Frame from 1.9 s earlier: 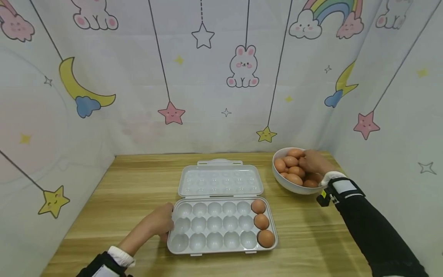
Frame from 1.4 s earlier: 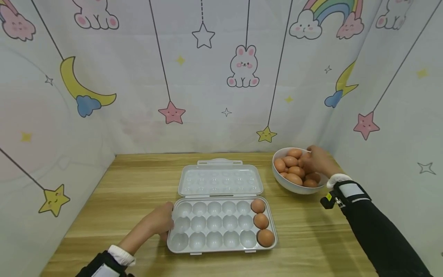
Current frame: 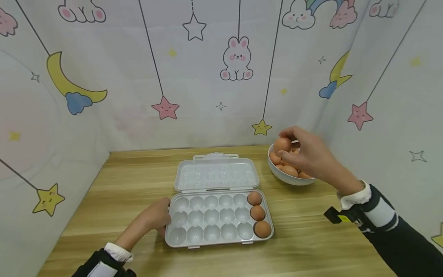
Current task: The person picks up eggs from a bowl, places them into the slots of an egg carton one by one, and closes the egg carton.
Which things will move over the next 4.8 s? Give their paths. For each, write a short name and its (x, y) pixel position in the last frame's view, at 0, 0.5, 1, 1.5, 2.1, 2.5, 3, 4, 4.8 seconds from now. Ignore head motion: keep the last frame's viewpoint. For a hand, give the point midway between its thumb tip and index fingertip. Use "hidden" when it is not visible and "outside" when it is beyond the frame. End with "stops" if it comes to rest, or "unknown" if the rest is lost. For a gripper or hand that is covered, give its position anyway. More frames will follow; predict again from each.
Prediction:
brown egg: (282, 145) (263, 163) (246, 186) (241, 196) (239, 199) stops
right hand: (275, 145) (255, 164) (240, 186) (233, 195) (232, 199) (232, 199) (233, 190) (263, 158) (283, 139)

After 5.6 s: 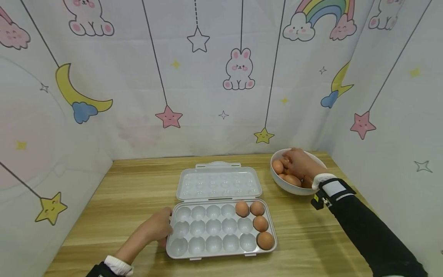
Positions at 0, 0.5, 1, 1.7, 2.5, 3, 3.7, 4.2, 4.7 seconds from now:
brown egg: (286, 162) (285, 161) (287, 159) (291, 141) (272, 165) (258, 190) (247, 217) (245, 224) (245, 223)
right hand: (279, 163) (278, 163) (279, 158) (284, 137) (267, 164) (252, 190) (240, 217) (239, 222) (240, 223)

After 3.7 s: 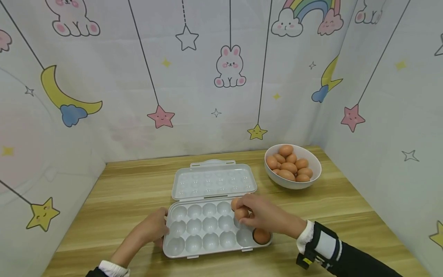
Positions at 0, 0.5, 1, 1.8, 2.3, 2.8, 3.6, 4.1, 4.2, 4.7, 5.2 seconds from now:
right hand: (235, 214) (234, 219) (235, 220) (237, 202) (253, 176) (262, 159) unknown

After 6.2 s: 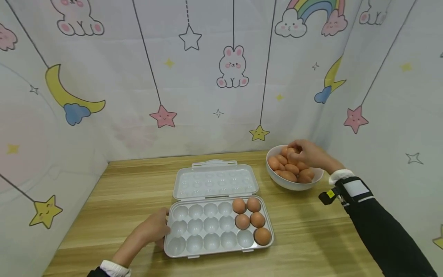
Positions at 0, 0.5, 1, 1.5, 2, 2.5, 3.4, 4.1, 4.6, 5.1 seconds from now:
brown egg: (293, 155) (288, 146) (283, 155) (269, 185) (256, 220) (248, 234) (245, 238) stops
right hand: (283, 152) (281, 142) (277, 154) (264, 185) (250, 219) (241, 235) (241, 238) (251, 199) (263, 172) (272, 154)

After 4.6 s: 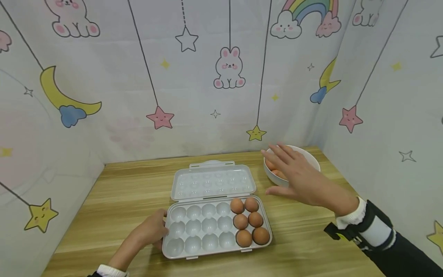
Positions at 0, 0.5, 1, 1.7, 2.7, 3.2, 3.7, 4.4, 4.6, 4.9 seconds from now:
brown egg: (284, 151) (284, 151) (284, 151) (284, 151) (281, 150) (285, 146) (282, 136) (267, 139) (262, 145) (251, 160)
right hand: (260, 171) (269, 154) (271, 145) (273, 148) (277, 153) (277, 144) (276, 135) (262, 138) (257, 145) (247, 160)

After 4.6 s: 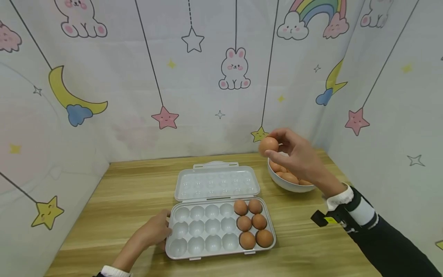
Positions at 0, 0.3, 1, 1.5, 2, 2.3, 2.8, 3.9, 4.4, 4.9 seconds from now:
brown egg: (269, 146) (257, 162) (233, 195) (230, 203) (227, 208) stops
right hand: (262, 146) (252, 161) (227, 195) (221, 202) (220, 208) (220, 207) (223, 199) (254, 158) (266, 145) (268, 151)

